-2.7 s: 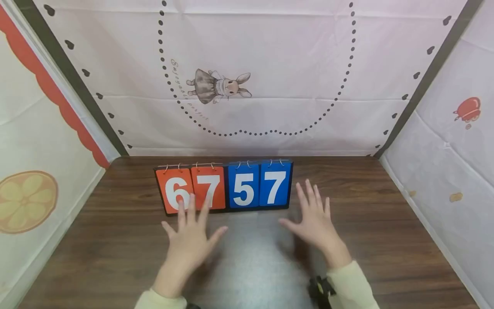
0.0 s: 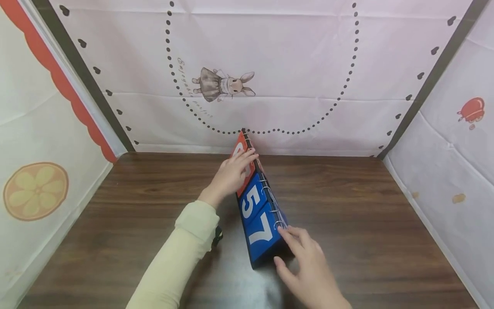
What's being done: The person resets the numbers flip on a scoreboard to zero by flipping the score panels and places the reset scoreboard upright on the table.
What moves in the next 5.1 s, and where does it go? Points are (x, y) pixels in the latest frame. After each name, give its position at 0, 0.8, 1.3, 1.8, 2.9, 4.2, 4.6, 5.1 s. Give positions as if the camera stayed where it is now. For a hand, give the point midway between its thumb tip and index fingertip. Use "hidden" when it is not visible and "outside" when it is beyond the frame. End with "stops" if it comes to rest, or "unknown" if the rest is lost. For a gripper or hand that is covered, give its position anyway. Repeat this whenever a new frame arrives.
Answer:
right hand: (266, 241) (280, 224) (275, 222) (275, 220) (287, 231) (277, 216) (272, 218) (269, 220)

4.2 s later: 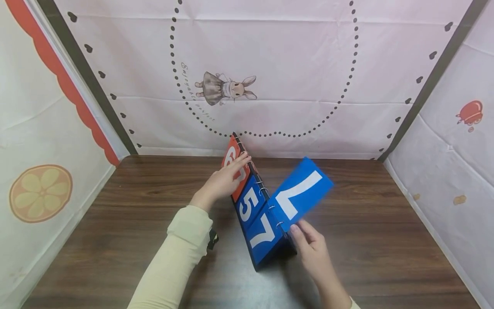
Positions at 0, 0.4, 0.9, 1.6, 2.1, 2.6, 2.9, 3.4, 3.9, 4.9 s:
right hand: (279, 217) (274, 219) (271, 221) (268, 223) (264, 233) (261, 237) (260, 239) (260, 239) (273, 221) (278, 229)

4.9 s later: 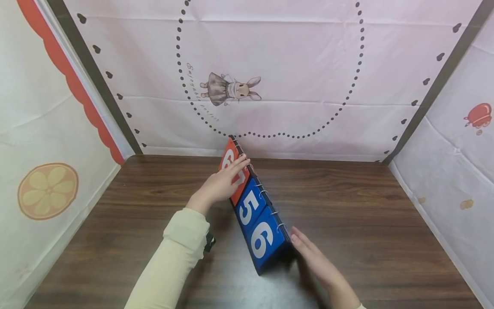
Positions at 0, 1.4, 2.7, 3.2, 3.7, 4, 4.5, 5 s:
left hand: (238, 170) (237, 171) (242, 188) (241, 183) (239, 180) stops
right hand: (282, 230) (314, 215) (273, 227) (272, 228) (266, 235) (264, 237) (262, 240) (261, 244)

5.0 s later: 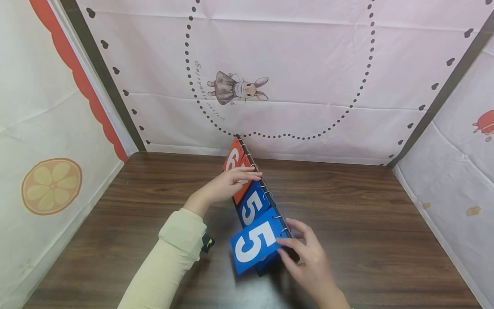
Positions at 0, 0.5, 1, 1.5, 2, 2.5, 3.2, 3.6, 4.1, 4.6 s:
right hand: (267, 245) (267, 241) (282, 227) (288, 232) (283, 232) (284, 230) (289, 224) (297, 220) (305, 218) (303, 222)

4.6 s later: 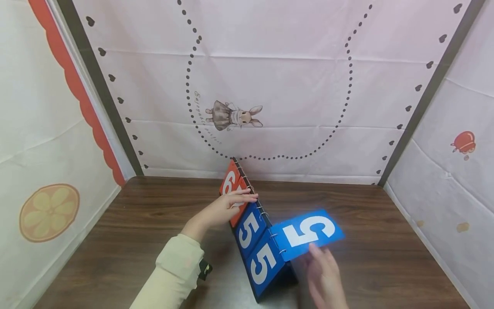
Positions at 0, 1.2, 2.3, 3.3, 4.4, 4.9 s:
right hand: (299, 235) (282, 250) (276, 251) (261, 263) (260, 271) (263, 265)

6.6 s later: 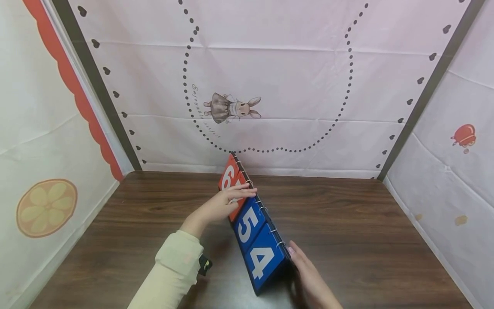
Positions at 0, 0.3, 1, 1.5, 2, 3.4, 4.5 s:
right hand: (280, 242) (283, 239) (296, 227) (301, 230) (285, 239) (261, 252) (255, 242)

